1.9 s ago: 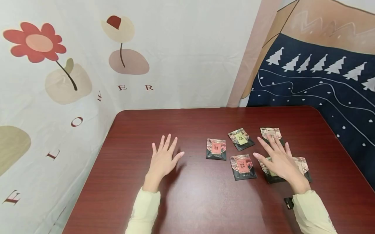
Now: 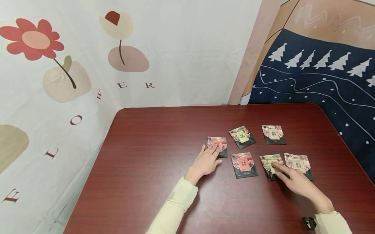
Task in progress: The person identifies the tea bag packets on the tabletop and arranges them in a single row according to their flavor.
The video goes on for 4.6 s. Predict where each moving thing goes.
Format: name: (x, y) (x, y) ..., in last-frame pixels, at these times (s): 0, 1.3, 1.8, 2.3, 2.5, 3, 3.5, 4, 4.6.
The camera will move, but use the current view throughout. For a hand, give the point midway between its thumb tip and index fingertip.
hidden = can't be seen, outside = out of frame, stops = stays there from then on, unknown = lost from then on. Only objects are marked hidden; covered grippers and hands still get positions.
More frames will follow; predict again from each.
red-label tea packet: (217, 147) (187, 152) (172, 157) (151, 165) (141, 168) (126, 173) stops
left hand: (216, 154) (182, 158) (166, 163) (144, 170) (134, 174) (118, 179) stops

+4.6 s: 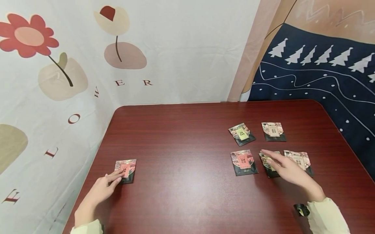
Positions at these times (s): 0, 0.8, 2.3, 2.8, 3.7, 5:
red-label tea packet: (244, 162) (243, 163) (186, 163) (166, 167) (157, 170) (155, 170)
right hand: (260, 156) (239, 164) (178, 165) (159, 170) (148, 174) (153, 166)

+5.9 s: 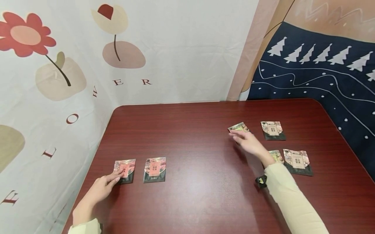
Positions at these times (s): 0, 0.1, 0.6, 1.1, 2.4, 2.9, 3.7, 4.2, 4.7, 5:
green-label tea packet: (240, 131) (241, 133) (240, 133) (226, 142) (195, 161) (184, 167) stops
right hand: (227, 135) (234, 133) (238, 132) (225, 141) (189, 158) (177, 165) (176, 165) (188, 155) (224, 147) (248, 148)

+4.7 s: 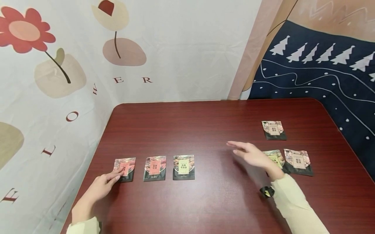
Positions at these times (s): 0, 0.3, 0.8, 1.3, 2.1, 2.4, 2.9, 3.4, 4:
green-label tea packet: (274, 162) (274, 162) (274, 163) (261, 162) (217, 164) (212, 166) stops
right hand: (225, 147) (249, 147) (271, 157) (258, 159) (216, 163) (210, 164) (213, 161) (253, 148) (296, 156)

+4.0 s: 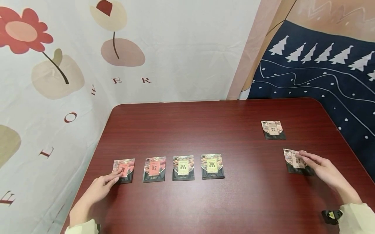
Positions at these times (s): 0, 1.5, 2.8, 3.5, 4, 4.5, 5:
beige-label tea packet: (298, 162) (241, 165) stops
beige-label tea packet: (273, 130) (273, 130) (273, 130) (272, 130) (272, 135) (269, 152) (267, 163)
right hand: (296, 156) (238, 163) (263, 136) (268, 125) (267, 134) (265, 151) (262, 162)

